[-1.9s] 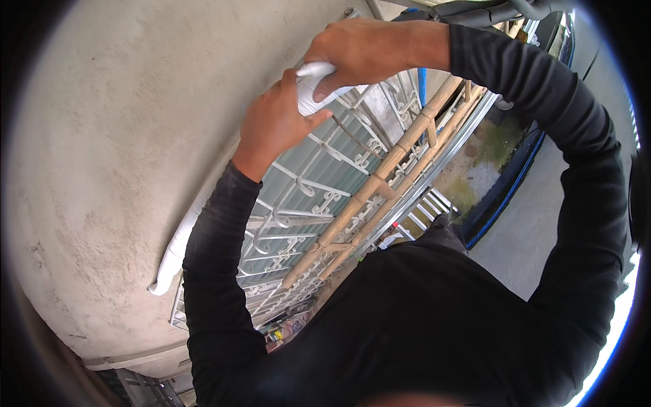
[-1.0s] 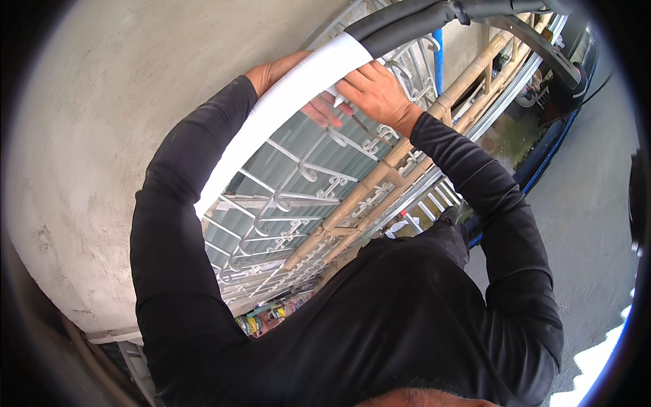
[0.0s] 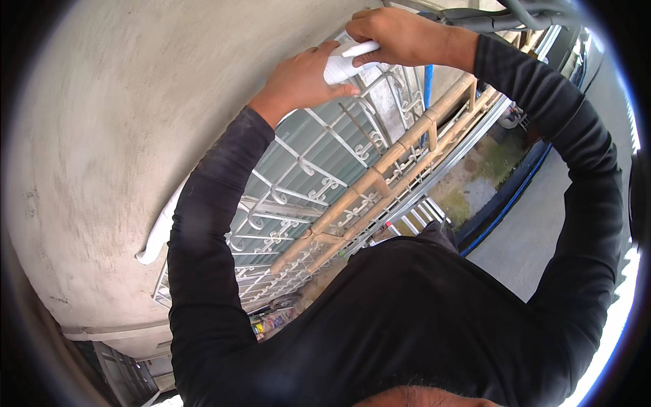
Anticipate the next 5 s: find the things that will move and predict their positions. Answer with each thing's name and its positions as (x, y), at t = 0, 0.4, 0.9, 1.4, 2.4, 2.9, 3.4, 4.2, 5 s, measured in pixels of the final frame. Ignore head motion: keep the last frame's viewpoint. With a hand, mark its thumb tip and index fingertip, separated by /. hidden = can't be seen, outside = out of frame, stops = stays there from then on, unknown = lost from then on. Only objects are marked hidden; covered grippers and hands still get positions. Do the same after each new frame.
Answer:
roll of white wrapping tape: (361, 49) (385, 108) (348, 83) (353, 29) (382, 97) (370, 62) (357, 28) (408, 97) (368, 27)
left hand: (352, 90)/(332, 48) (346, 87)/(333, 51) (359, 46)/(367, 78) (342, 37)/(341, 34) (362, 65)/(352, 44) (360, 40)/(365, 59) (355, 29)/(348, 19) (371, 80)/(353, 39) (370, 32)/(366, 36)
right hand: (357, 58)/(355, 41) (389, 106)/(391, 95) (362, 84)/(357, 72) (359, 28)/(352, 15) (394, 95)/(393, 86) (381, 75)/(377, 66) (371, 32)/(358, 24) (417, 92)/(415, 82) (407, 71)/(399, 57)

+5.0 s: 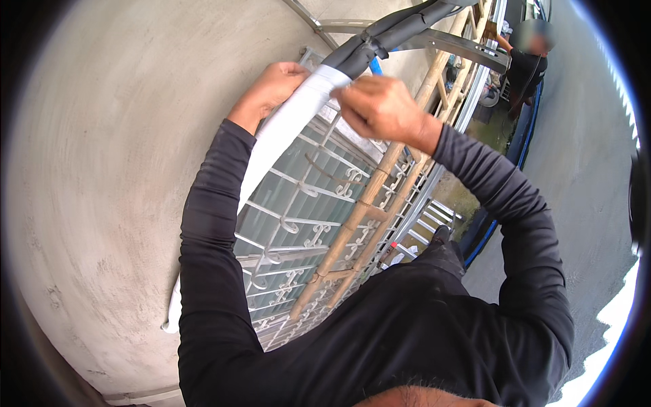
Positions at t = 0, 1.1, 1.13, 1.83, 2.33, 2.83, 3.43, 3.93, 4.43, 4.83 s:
roll of white wrapping tape: (308, 69) (374, 130) (371, 129) (315, 60) (327, 60) (387, 107) (354, 66) (330, 42) (348, 46) (392, 97)
left hand: (311, 75)/(310, 78) (327, 118)/(305, 87) (329, 112)/(309, 85) (316, 69)/(318, 75) (310, 67)/(295, 49) (331, 101)/(308, 64) (331, 58)/(342, 78) (325, 45)/(324, 41) (352, 86)/(330, 48) (343, 86)/(327, 61)
right hand: (354, 108)/(341, 98) (374, 122)/(370, 116) (371, 119)/(365, 114) (351, 84)/(349, 78) (334, 59)/(322, 50) (385, 111)/(386, 94) (344, 88)/(337, 77) (332, 42)/(318, 30) (347, 57)/(347, 41) (391, 99)/(392, 86)

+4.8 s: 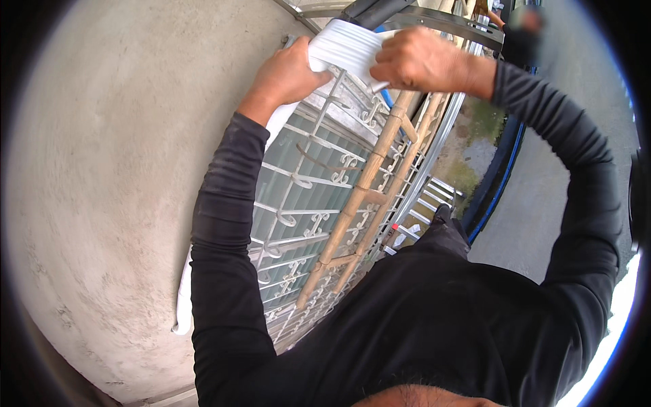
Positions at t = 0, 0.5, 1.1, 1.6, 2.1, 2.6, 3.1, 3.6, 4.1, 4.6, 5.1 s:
roll of white wrapping tape: (380, 81) hidden hidden hidden hidden hidden (284, 47) (272, 29) (309, 11) (327, 28) (344, 45)
left hand: (329, 72)/(310, 48) (323, 31)/(336, 49) (345, 37)/(342, 31) (331, 42)/(329, 40) (327, 38)/(327, 43) (331, 38)/(327, 41) (302, 27)/(306, 34) (300, 10)/(281, 11) (323, 17)/(303, 19) (337, 61)/(330, 53) (328, 43)/(311, 43)
right hand: (380, 84)/(380, 69) (337, 69)/(329, 56) (354, 39)/(344, 27) (325, 23)/(322, 26) (319, 20)/(321, 26) (343, 33)/(337, 37) (312, 24)/(305, 39) (302, 21)/(292, 30) (337, 10)/(299, 32) (320, 28)/(311, 40) (340, 42)/(335, 45)

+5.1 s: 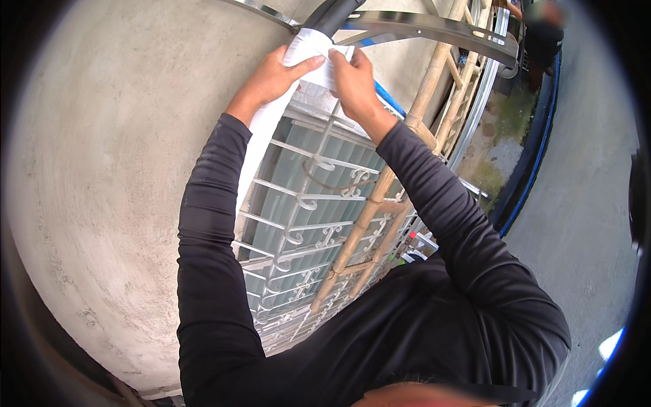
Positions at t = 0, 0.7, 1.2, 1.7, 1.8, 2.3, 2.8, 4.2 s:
roll of white wrapping tape: (344, 57) hidden hidden (293, 42) (295, 35) (295, 37) (342, 28) (332, 66)
left hand: (323, 59)/(310, 57) (287, 47)/(296, 62) (296, 57)/(301, 65) (288, 45)/(288, 47) (288, 42)/(285, 39) (298, 43)/(277, 36) (355, 67)/(337, 59) (308, 67)/(323, 43)
right hand: (339, 55)/(335, 57) (309, 51)/(299, 54) (300, 53)/(294, 52) (335, 48)/(331, 45) (330, 36)/(324, 30) (307, 32)/(287, 33) (334, 32)/(331, 19) (337, 69)/(330, 61)

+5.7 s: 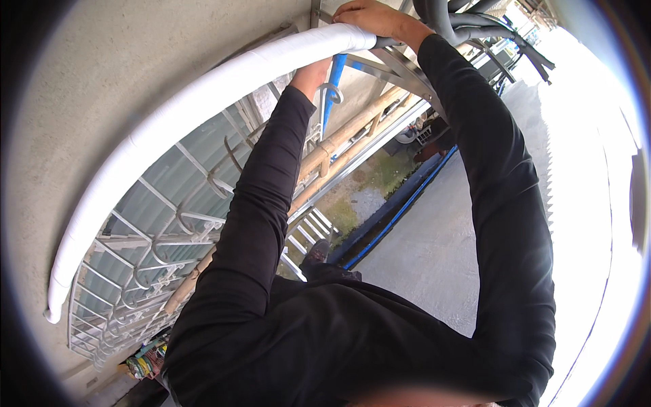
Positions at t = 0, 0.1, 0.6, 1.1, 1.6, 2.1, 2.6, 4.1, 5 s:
roll of white wrapping tape: hidden hidden hidden hidden hidden (330, 49) (337, 53) (319, 58) hidden
left hand: (334, 38)/(332, 35) (335, 37)/(334, 33) (356, 49)/(347, 36) (349, 51)/(349, 42) (337, 52)/(340, 44) (320, 58)/(331, 49) (335, 80)/(327, 62) (314, 38)/(323, 40) (347, 50)/(347, 42)
right hand: (337, 26)/(335, 22) (341, 20)/(341, 21) (354, 22)/(352, 13) (354, 56)/(343, 47) (343, 48)/(328, 43) (336, 52)/(338, 51) (330, 61)/(338, 61) (321, 80)/(322, 67) (356, 52)/(340, 43)

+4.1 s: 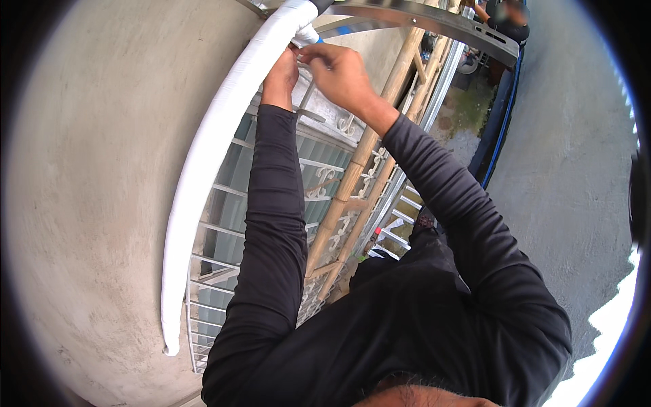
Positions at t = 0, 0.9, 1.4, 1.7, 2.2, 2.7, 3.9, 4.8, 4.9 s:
roll of white wrapping tape: (301, 43) hidden hidden (307, 25) (309, 29) (310, 32) (302, 26) hidden hidden
left hand: (286, 28)/(296, 23) (314, 21)/(311, 13) (304, 27)/(312, 19) (297, 31)/(311, 23) (296, 30)/(314, 27) (292, 32)/(307, 19) (287, 35)/(308, 28) (289, 42)/(311, 30) (289, 43)/(310, 31)
right hand: (311, 62)/(306, 49) (326, 16)/(308, 17) (316, 26)/(314, 20) (315, 31)/(315, 24) (307, 37)/(314, 29) (327, 35)/(320, 29) (299, 36)/(300, 27) (303, 40)/(318, 22) (301, 37)/(315, 18)

